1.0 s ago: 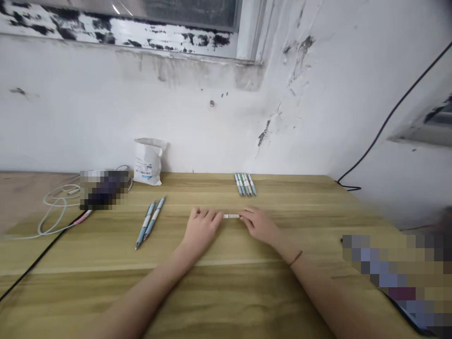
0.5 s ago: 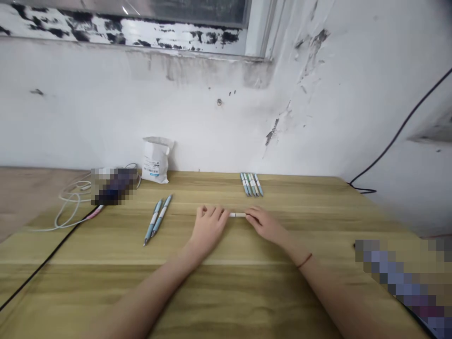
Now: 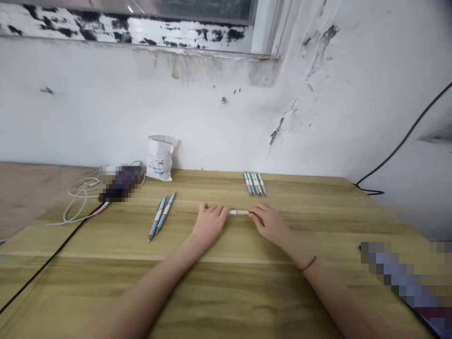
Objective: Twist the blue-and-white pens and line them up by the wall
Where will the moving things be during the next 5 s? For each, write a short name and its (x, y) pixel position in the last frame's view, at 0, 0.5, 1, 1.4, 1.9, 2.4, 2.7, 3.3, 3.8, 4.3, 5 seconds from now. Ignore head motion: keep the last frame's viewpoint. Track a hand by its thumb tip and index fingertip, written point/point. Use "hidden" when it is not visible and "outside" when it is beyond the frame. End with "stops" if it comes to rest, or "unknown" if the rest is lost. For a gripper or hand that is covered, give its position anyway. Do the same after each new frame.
blue-and-white pen: (234, 212) (238, 215) (238, 212) (234, 212) (234, 216) (228, 215) (226, 218) (225, 220) (224, 218) (222, 214) (223, 213)
left hand: (226, 215)/(228, 215) (229, 215)/(232, 215) (228, 213)/(233, 211) (225, 211)/(230, 211) (231, 217)/(229, 220) (233, 221)/(239, 214) (232, 222)/(239, 212) (237, 223)/(238, 218) (231, 222)/(241, 212) (225, 215)/(230, 212) (229, 214)/(230, 209)
right hand: (253, 214)/(248, 216) (254, 215)/(250, 220) (252, 215)/(247, 215) (250, 217)/(247, 220) (258, 214)/(251, 218) (243, 218)/(242, 215) (243, 218)/(241, 213) (243, 218)/(241, 220) (247, 215)/(245, 213) stops

